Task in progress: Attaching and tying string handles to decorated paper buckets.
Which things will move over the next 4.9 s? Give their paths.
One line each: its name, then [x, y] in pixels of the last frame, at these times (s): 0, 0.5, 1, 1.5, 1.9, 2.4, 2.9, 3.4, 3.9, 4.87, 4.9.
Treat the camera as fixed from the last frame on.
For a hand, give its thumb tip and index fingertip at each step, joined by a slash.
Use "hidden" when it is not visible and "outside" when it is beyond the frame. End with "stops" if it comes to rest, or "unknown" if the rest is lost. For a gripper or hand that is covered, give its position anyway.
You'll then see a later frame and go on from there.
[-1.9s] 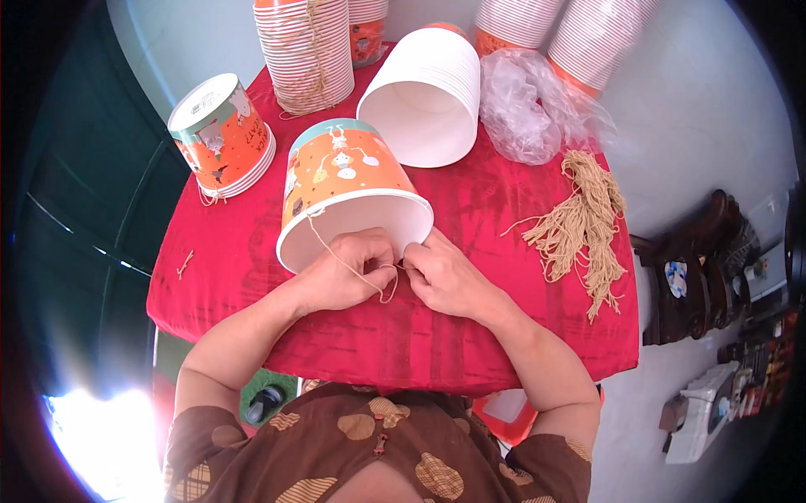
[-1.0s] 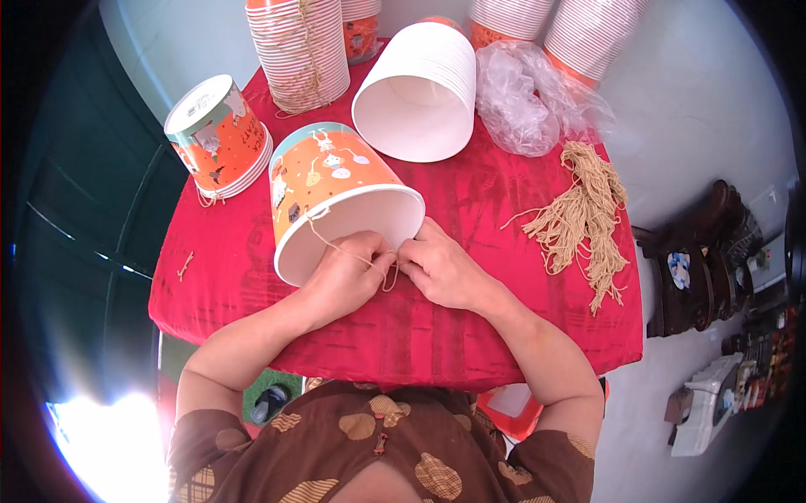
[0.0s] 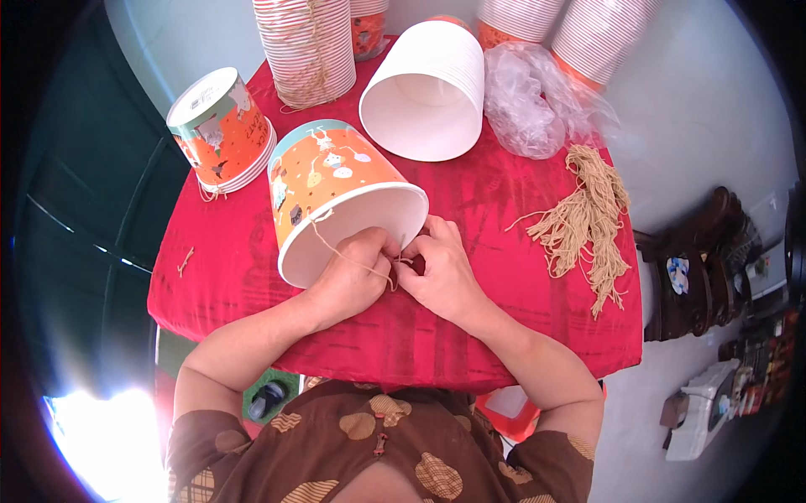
left hand: [375, 254]/[388, 253] [377, 253]/[389, 252] [380, 254]/[389, 252] [390, 261]/[390, 254] [393, 259]/[390, 253] [398, 256]/[394, 253] [396, 257]/[389, 253] [391, 246]/[384, 249] [389, 239]/[386, 243] [381, 258]/[380, 252] [382, 258]/[379, 253]
right hand: [404, 265]/[408, 257] [430, 250]/[437, 250] [416, 268]/[425, 263] [409, 261]/[415, 259] [419, 246]/[423, 243] [410, 254]/[412, 235] [414, 254]/[411, 234] [407, 261]/[410, 256] [401, 254]/[404, 249] stops

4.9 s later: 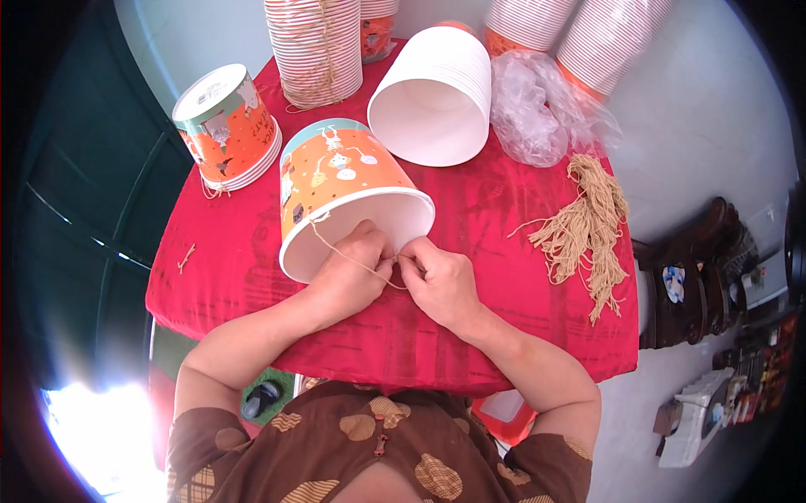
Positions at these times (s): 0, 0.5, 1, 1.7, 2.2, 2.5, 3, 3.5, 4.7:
orange decorated paper bucket: [351, 199] [352, 198] [351, 198] [353, 196] [357, 196] [352, 197] [350, 196] [344, 198] [384, 168]
twine string handle: [377, 274] [375, 276] [374, 269] [377, 276] [377, 277] [373, 275] [380, 281] [379, 267] [428, 254]
left hand: [385, 261]/[383, 256] [386, 264]/[383, 262] [383, 257]/[382, 257] [382, 257]/[377, 255] [387, 264]/[383, 265] [382, 262]/[375, 263] [371, 265]/[370, 264] [371, 272]/[370, 267] [396, 276]/[409, 255]
right hand: [403, 258]/[410, 258] [403, 259]/[409, 252] [403, 262]/[404, 259] [405, 258]/[403, 258] [405, 258]/[403, 260] [401, 262]/[404, 261] [410, 270]/[414, 269] [416, 266]/[418, 262] [441, 220]/[436, 231]

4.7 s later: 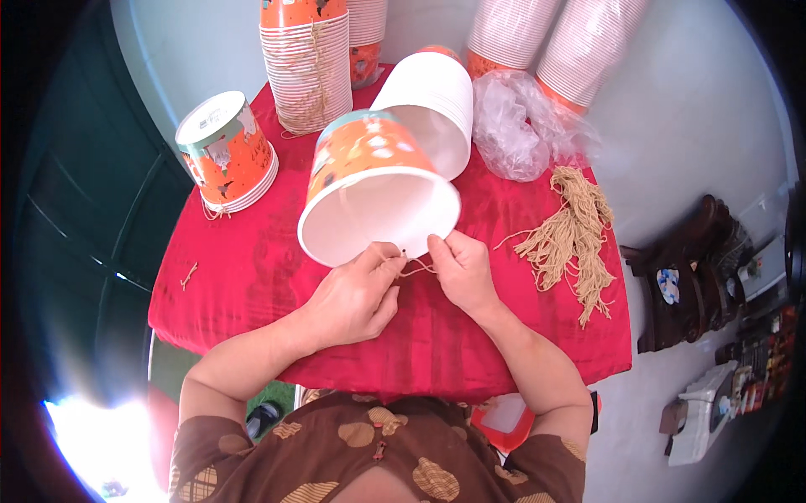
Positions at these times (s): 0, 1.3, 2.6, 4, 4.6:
orange decorated paper bucket: [377, 189] [378, 180] [381, 196] [379, 189] [399, 221]
twine string handle: [419, 268] [416, 256] [401, 293] [405, 258] [409, 328]
left hand: [390, 289]/[402, 269] [310, 189]/[347, 185] [369, 235]/[323, 182] [302, 218]/[351, 193] [341, 268]/[343, 195]
right hand: [431, 236]/[427, 246] [452, 226]/[451, 215] [424, 267]/[421, 273] [442, 228]/[433, 227] [437, 246]/[440, 231]

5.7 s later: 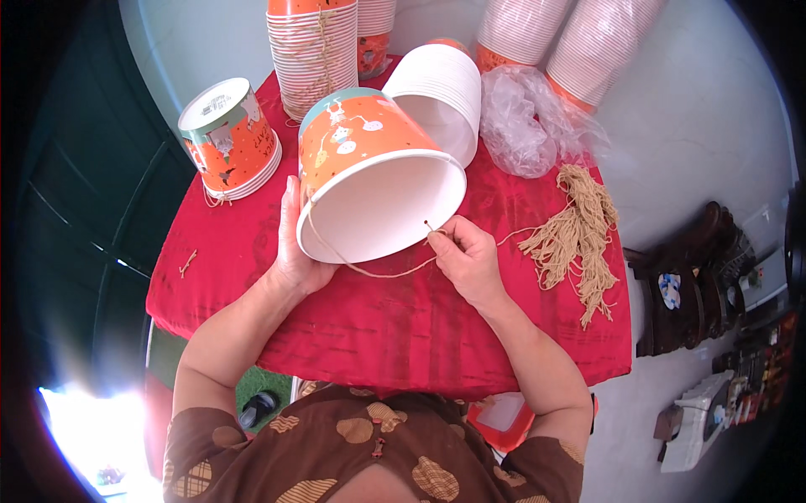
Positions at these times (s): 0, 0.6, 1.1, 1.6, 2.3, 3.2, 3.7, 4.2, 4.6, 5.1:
orange decorated paper bucket: [375, 177] [378, 179] [400, 220] [387, 228] [378, 243] [376, 242] [373, 238] [376, 240] [381, 240] [420, 261]
twine string handle: [384, 275] [392, 251] [445, 277] [474, 239] [457, 278] [406, 269] [404, 268] [405, 272] [425, 266] [510, 245]
left hand: [281, 176]/[341, 170] [329, 201]/[352, 182] [379, 285]/[395, 265] [350, 334]/[353, 342] [371, 328]/[360, 315] [356, 317]/[354, 320] [352, 311]/[350, 311] [353, 305]/[353, 307] [314, 291]/[323, 271] [305, 207]/[319, 196]
right hand: [432, 236]/[433, 238] [394, 270]/[398, 242] [425, 295]/[435, 295] [435, 288]/[434, 273] [403, 336]/[410, 324] [411, 318]/[409, 330] [393, 333]/[397, 342] [380, 340]/[386, 344] [420, 332]/[429, 330] [573, 287]/[562, 287]

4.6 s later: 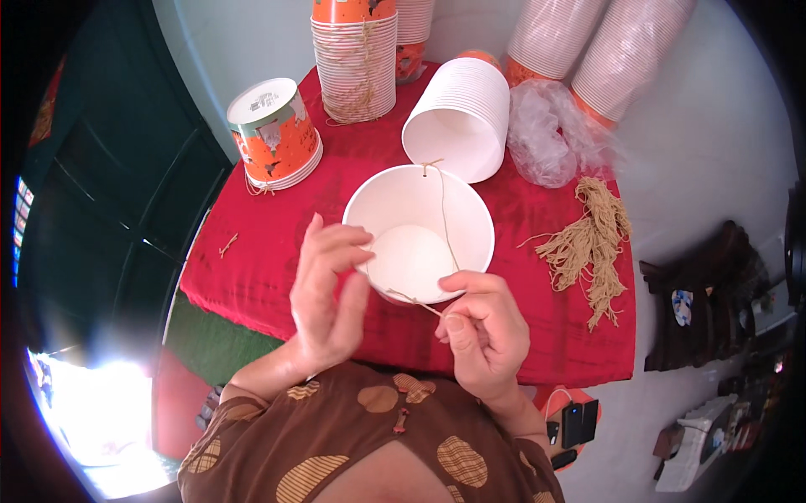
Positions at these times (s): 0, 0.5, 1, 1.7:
orange decorated paper bucket: [418, 234] [448, 254] [452, 261] [454, 261]
twine string handle: [453, 258] [525, 246] [532, 282] [483, 325]
left hand: [356, 273]/[368, 256] [348, 201]/[361, 193] [415, 221]/[453, 199] [391, 277]/[397, 275]
right hand: [446, 313]/[453, 311] [577, 286]/[567, 285] [625, 350]/[588, 347] [545, 387]/[525, 347]

